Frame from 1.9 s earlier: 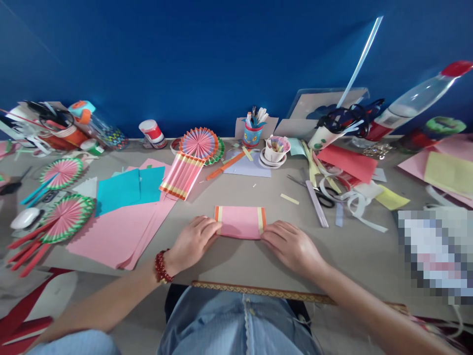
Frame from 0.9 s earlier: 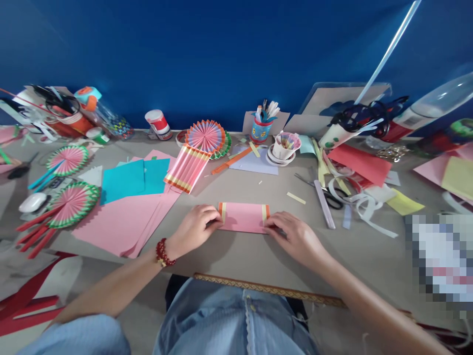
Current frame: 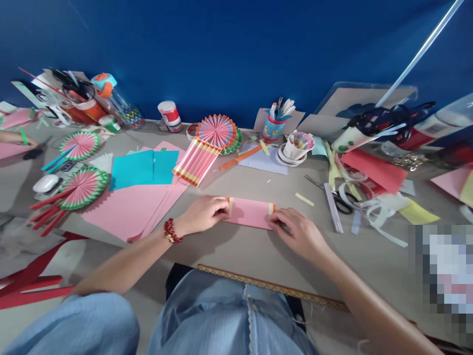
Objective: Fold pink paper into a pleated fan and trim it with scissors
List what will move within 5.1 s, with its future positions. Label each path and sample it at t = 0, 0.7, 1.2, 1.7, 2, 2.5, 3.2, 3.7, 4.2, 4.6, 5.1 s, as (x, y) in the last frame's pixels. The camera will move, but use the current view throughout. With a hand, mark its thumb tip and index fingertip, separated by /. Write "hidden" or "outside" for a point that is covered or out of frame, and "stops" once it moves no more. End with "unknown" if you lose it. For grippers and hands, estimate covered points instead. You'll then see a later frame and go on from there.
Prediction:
pink paper with orange and yellow striped ends: (250, 213) (249, 213) (249, 213) (250, 213) (251, 213) (251, 212) (248, 212) (250, 213) (251, 208) (267, 209) (258, 205)
left hand: (230, 214)/(224, 217) (229, 215)/(225, 218) (228, 214)/(223, 219) (229, 214)/(224, 218) (227, 214)/(228, 215) (226, 222)/(247, 220) (219, 232)/(233, 217) (213, 224)/(227, 217) (218, 226)/(225, 226) (250, 221)/(254, 214) (244, 208)/(249, 207)
right hand: (273, 222)/(272, 226) (273, 222)/(273, 227) (274, 222)/(274, 226) (273, 222)/(273, 226) (274, 222)/(270, 223) (272, 225)/(260, 225) (290, 227)/(270, 228) (290, 223)/(276, 217) (263, 219)/(258, 221) (263, 228)/(247, 222) (272, 212)/(266, 215)

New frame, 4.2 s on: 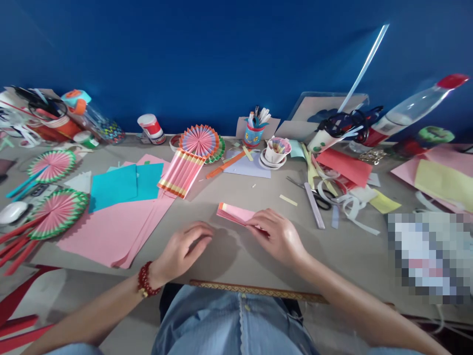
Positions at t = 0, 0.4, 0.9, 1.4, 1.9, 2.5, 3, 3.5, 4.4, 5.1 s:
pink paper with orange and yellow striped ends: (239, 215) (253, 216) (245, 212) (234, 222) (233, 221) (231, 220) (230, 218) (230, 218) (229, 218) (234, 218)
left hand: (207, 237)/(215, 236) (237, 230)/(242, 222) (231, 217)/(236, 214) (221, 232)/(223, 231) (217, 226)/(216, 226) (217, 221)/(212, 221) (215, 218)/(214, 220) stops
right hand: (251, 225)/(247, 227) (250, 235)/(235, 231) (257, 218)/(252, 221) (253, 237)/(251, 239) (250, 230)/(244, 230) (247, 223)/(244, 226) (247, 223)/(245, 225) (247, 223)/(244, 225) (247, 223)/(244, 225) (257, 224)/(255, 227)

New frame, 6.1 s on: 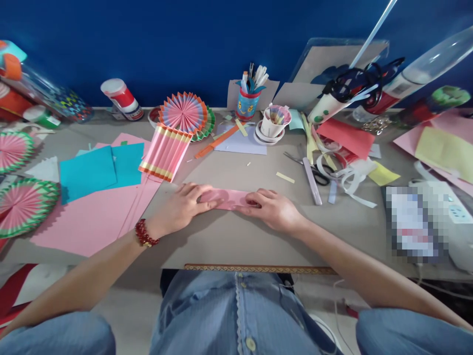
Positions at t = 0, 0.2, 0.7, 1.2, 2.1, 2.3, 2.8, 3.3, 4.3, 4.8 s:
pink paper with orange and yellow striped ends: (230, 199) (230, 200) (229, 200) (229, 200) (222, 195) (235, 194) (245, 200) (238, 206) (236, 200) (233, 200)
left hand: (200, 203)/(221, 201) (200, 205)/(226, 206) (187, 211)/(210, 206) (188, 211)/(206, 204) (225, 210)/(231, 212) (229, 203)/(226, 209) (231, 202)/(231, 201) (218, 213)/(223, 212) (213, 201)/(211, 204) (211, 198)/(212, 201)
right hand: (254, 207)/(237, 208) (251, 209)/(237, 210) (270, 212)/(252, 213) (270, 215)/(253, 212) (235, 218)/(232, 215) (244, 221)/(242, 216) (264, 205)/(255, 206) (261, 213)/(259, 217) (258, 203)/(255, 206) (257, 200)/(257, 204)

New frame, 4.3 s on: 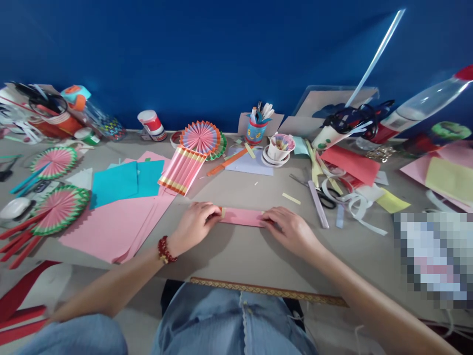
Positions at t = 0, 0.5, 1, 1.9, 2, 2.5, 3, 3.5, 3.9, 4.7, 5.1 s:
right hand: (264, 221)/(261, 223) (263, 218)/(263, 222) (262, 218)/(262, 221) (262, 213)/(262, 218) (263, 212)/(261, 218) (263, 213)/(262, 218) (262, 211)/(262, 217) (262, 211)/(262, 217) (264, 214)/(265, 217) stops

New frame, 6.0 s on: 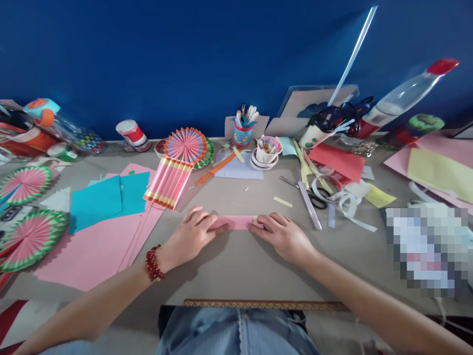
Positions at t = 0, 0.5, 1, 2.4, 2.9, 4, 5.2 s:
pink paper with orange and yellow striped ends: (236, 223) (239, 224) (242, 229) (232, 220) (239, 235) (235, 238) (234, 233)
left hand: (206, 230)/(229, 225) (194, 230)/(217, 225) (195, 231)/(213, 226) (224, 227)/(224, 228) (214, 238)/(225, 233) (216, 238)/(217, 240) (216, 227)/(213, 230)
right hand: (268, 233)/(250, 226) (284, 235)/(258, 229) (279, 229)/(263, 227) (243, 236)/(235, 218) (262, 239)/(259, 244) (262, 240)/(254, 239) (257, 229)/(256, 233)

